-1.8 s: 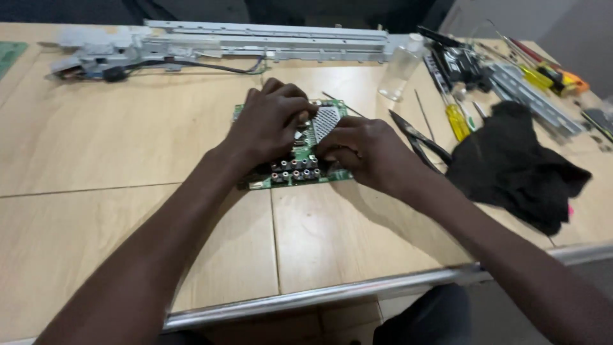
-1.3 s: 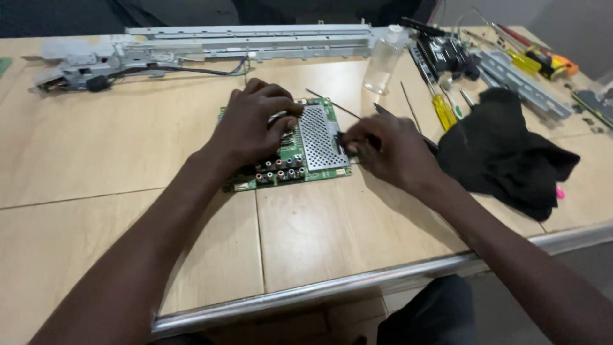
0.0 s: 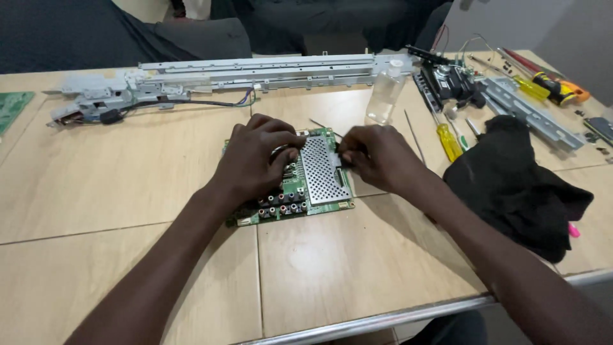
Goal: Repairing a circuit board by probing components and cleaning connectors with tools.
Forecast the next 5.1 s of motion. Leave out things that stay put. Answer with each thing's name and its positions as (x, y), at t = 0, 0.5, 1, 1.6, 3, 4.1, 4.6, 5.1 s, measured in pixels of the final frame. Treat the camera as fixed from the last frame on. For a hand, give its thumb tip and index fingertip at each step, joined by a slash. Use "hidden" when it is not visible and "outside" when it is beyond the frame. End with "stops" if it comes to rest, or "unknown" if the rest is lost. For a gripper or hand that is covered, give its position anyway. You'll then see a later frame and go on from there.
green circuit board with perforated metal shield: (289, 177) (292, 177) (288, 176) (285, 177) (267, 185) (263, 192) stops
small black cloth piece: (339, 150) (321, 131) (334, 135) (318, 140) (317, 165) (326, 170) (308, 174) (309, 171)
left hand: (295, 153)/(301, 149) (296, 152)/(305, 148) (294, 152)/(302, 145) (294, 153)/(296, 115) (266, 113)/(242, 120) (280, 123)/(247, 124) (285, 123)/(251, 128) (288, 126)/(252, 130)
right hand: (347, 155)/(344, 152) (327, 130)/(318, 127) (337, 134)/(337, 128) (325, 148)/(306, 119) (322, 147)/(316, 137) (323, 156)/(323, 157) (303, 176)/(292, 164) (317, 181)/(310, 186)

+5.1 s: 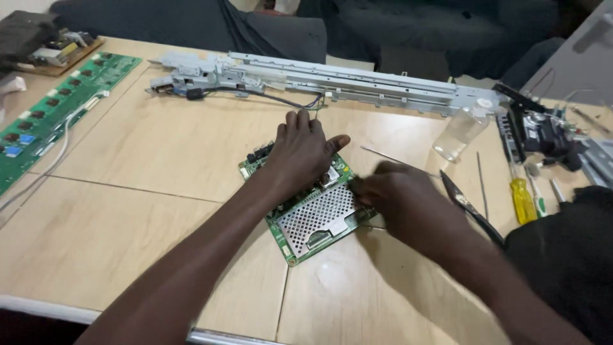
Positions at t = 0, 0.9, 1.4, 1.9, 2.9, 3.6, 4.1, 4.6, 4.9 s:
green circuit board with perforated metal shield: (308, 199) (299, 199) (307, 201) (310, 200) (320, 203) (318, 200) (335, 156) (315, 174) (313, 177)
small black cloth piece: (359, 190) (344, 217) (386, 149) (372, 170) (325, 135) (344, 138) (391, 108) (390, 116) (375, 151)
left hand: (349, 139)/(313, 133) (344, 145)/(326, 141) (342, 135)/(340, 124) (335, 152)/(335, 137) (322, 136)/(317, 140) (317, 128)/(317, 127) (302, 92)/(306, 106) (304, 111)/(304, 120) (300, 115)/(300, 123)
right hand: (364, 201)/(356, 204) (367, 229)/(353, 231) (395, 142)/(394, 137) (384, 169)/(371, 162) (327, 137)/(323, 116) (336, 146)/(345, 138) (385, 111)/(389, 114) (396, 115)/(394, 102) (355, 148)/(338, 144)

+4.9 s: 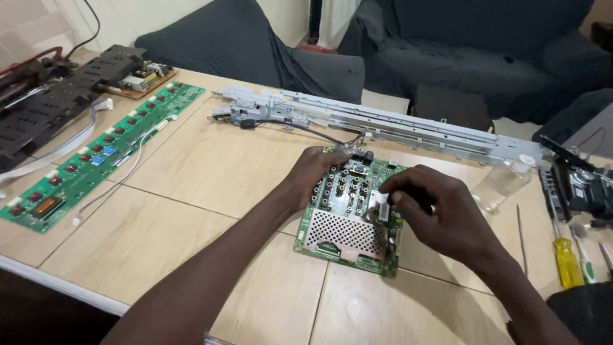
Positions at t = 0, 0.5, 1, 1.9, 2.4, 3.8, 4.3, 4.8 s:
green circuit board with perforated metal shield: (351, 213) (370, 172) (444, 164) (379, 171) (396, 138) (381, 197) (388, 198) (382, 198)
small black cloth piece: (418, 198) hidden hidden hidden (486, 165) (405, 181) (415, 187) (395, 188)
left hand: (344, 154)/(343, 161) (321, 138)/(331, 142) (389, 187)/(382, 164) (325, 169)/(340, 166) (353, 147)/(342, 125) (382, 176)/(379, 165) (386, 182)/(382, 165) (383, 173)/(372, 159)
right hand: (397, 193)/(381, 187) (423, 171)/(404, 195) (508, 128)/(513, 171) (443, 192)/(424, 170) (455, 169)/(455, 163) (410, 178)/(407, 169) (426, 189)/(422, 185) (414, 193)/(398, 184)

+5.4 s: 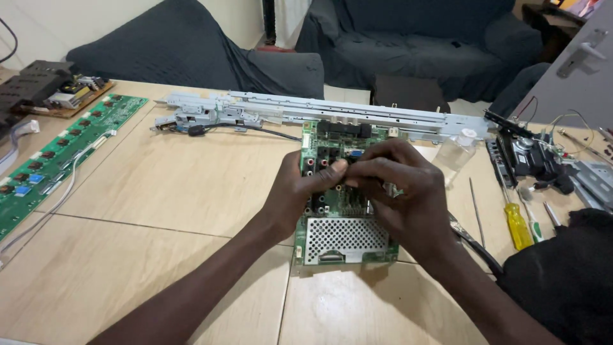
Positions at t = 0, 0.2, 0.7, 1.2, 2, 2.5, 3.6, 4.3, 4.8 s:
green circuit board with perforated metal shield: (348, 194) (352, 199) (328, 194) (332, 202) stops
small black cloth piece: (351, 175) (354, 170) (334, 172) (340, 179) (342, 176) (343, 178) (340, 178) (344, 181) (350, 181)
thin metal probe rod: hidden hidden hidden (405, 148) (413, 158) (412, 161) (400, 167) (408, 166) (423, 157)
left hand: (344, 163)/(345, 160) (352, 174)/(351, 158) (332, 167)/(329, 163) (335, 170)/(339, 174) (333, 169)/(338, 172) (332, 169)/(337, 173) (333, 165)/(338, 170) (335, 168)/(340, 170) (333, 172)/(340, 171)
right hand: (354, 178)/(346, 172) (354, 183)/(365, 156) (392, 200)/(409, 197) (373, 162)/(380, 157) (382, 162)/(389, 164) (380, 164)/(390, 166) (365, 173)/(373, 170) (376, 171)/(386, 168) (406, 160)/(410, 151)

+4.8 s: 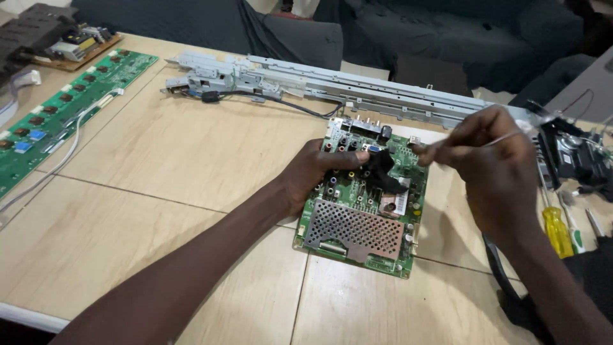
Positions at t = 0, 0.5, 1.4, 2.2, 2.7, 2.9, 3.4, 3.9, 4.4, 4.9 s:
green circuit board with perforated metal shield: (361, 196) (367, 212) (368, 232) (366, 231) (365, 230) (365, 228) (362, 215) (366, 223) (376, 236) (367, 233)
small black cloth piece: (384, 171) (412, 155) (396, 177) (387, 180) (384, 181) (386, 176) (410, 160) (399, 178) (391, 181) (385, 175)
thin metal probe rod: (469, 150) (466, 130) (403, 175) (417, 168) (399, 173) (408, 155) (404, 162) (399, 170) (399, 161) (398, 153)
left hand: (367, 160)/(371, 158) (368, 137)/(383, 170) (376, 151)/(373, 188) (379, 148)/(365, 186) (377, 149)/(385, 186) (378, 149)/(359, 186) (351, 146)/(374, 154) (372, 137)/(373, 174) (390, 154)/(382, 184) (373, 153)/(370, 178)
right hand: (452, 152)/(460, 142) (418, 147)/(418, 141) (386, 180)/(389, 177) (384, 182)/(387, 173) (386, 181)/(384, 171) (377, 182)/(393, 177) (418, 169)/(416, 157) (394, 179)/(405, 178) (385, 188)/(383, 177) (385, 168)/(380, 168)

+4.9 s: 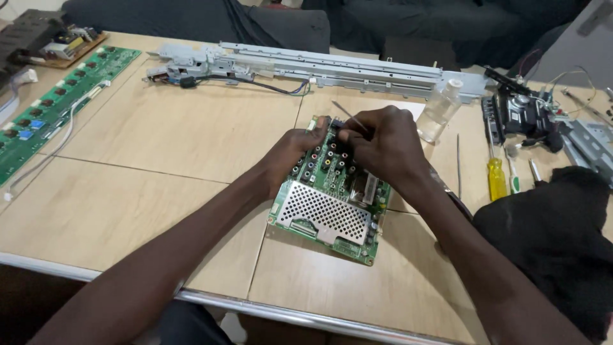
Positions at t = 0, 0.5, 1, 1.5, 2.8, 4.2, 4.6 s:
small black cloth piece: (343, 137) (361, 126) (339, 151) (353, 143) (354, 144) (349, 150) (347, 143)
thin metal probe rod: (352, 117) (357, 112) (362, 106) (370, 140) (421, 105) (393, 114) (396, 111)
left hand: (329, 117)/(332, 143) (329, 118)/(327, 147) (324, 119)/(312, 153) (340, 145)/(330, 153) (338, 141)/(335, 153) (339, 164)/(346, 155) (340, 161)/(334, 157)
right hand: (343, 131)/(339, 131) (358, 114)/(358, 109) (340, 140)/(341, 142) (361, 114)/(349, 134) (415, 105)/(407, 58) (353, 129)/(352, 140) (361, 129)/(359, 136)

